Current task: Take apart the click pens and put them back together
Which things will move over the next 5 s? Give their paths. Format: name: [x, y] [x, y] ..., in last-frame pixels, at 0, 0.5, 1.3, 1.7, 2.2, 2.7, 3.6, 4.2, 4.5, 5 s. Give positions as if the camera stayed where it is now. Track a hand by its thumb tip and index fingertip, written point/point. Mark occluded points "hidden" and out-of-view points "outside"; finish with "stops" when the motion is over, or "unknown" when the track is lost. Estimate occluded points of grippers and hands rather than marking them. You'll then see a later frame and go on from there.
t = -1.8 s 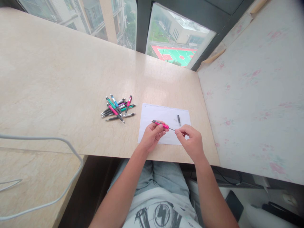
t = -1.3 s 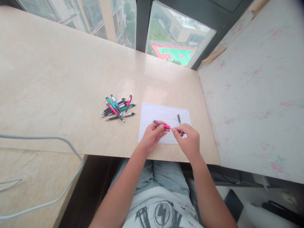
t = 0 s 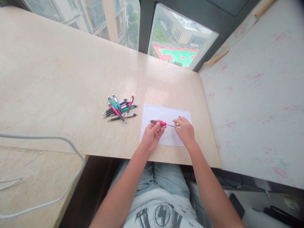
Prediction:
black pen grip with silver tip: [180, 117] [180, 117] [180, 117] [180, 117] [180, 117] [182, 125] [196, 138] [195, 135] [192, 135] [186, 135]
right hand: [176, 124]/[172, 122] [183, 132]/[184, 130] [177, 131]/[176, 130] [177, 129]/[176, 129] [183, 126]/[184, 122] [183, 129]/[181, 126] [197, 137]/[195, 133] [197, 135]/[195, 132] [193, 135]/[193, 132] [188, 135]/[188, 133]

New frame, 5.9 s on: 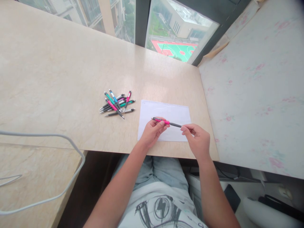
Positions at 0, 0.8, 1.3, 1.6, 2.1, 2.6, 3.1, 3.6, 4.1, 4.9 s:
pink click pen barrel: [161, 121] [161, 121] [163, 121] [163, 122] [163, 122] [162, 121] [162, 122] [161, 120] [159, 119] [168, 119]
black pen grip with silver tip: [176, 125] [176, 125] [177, 126] [177, 126] [177, 126] [176, 126] [175, 126] [174, 128] [173, 125] [164, 135]
right hand: [183, 128]/[182, 130] [183, 128]/[183, 129] [182, 128]/[182, 126] [184, 127]/[181, 133] [183, 127]/[182, 136] [180, 128]/[180, 130] [180, 129]/[178, 131] [179, 130]/[178, 138] [187, 128]/[182, 134] [177, 128]/[172, 126]

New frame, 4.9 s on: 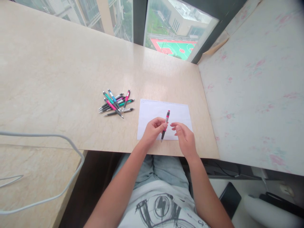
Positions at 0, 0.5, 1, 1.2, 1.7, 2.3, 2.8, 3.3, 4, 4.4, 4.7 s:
pink click pen barrel: [167, 118] [197, 121] [203, 129] [204, 128] [203, 128] [203, 130] [197, 129] [189, 122] [162, 108] [160, 108] [159, 108]
black pen grip with silver tip: [163, 134] [184, 131] [186, 135] [187, 135] [186, 135] [186, 136] [182, 138] [176, 132] [152, 108] stops
left hand: [168, 124]/[167, 125] [165, 120]/[168, 126] [166, 122]/[168, 125] [166, 122]/[168, 125] [165, 121]/[167, 124] [165, 121]/[167, 124] [149, 118]/[151, 115] [152, 129]/[151, 119] [153, 129]/[150, 122] stops
right hand: [176, 127]/[171, 125] [202, 117]/[199, 118] [212, 122]/[207, 132] [214, 122]/[208, 131] [213, 121]/[207, 132] [213, 122]/[207, 133] [209, 123]/[202, 133] [185, 116]/[178, 110] [150, 101]/[149, 108] [149, 103]/[152, 111] [149, 104]/[151, 111]

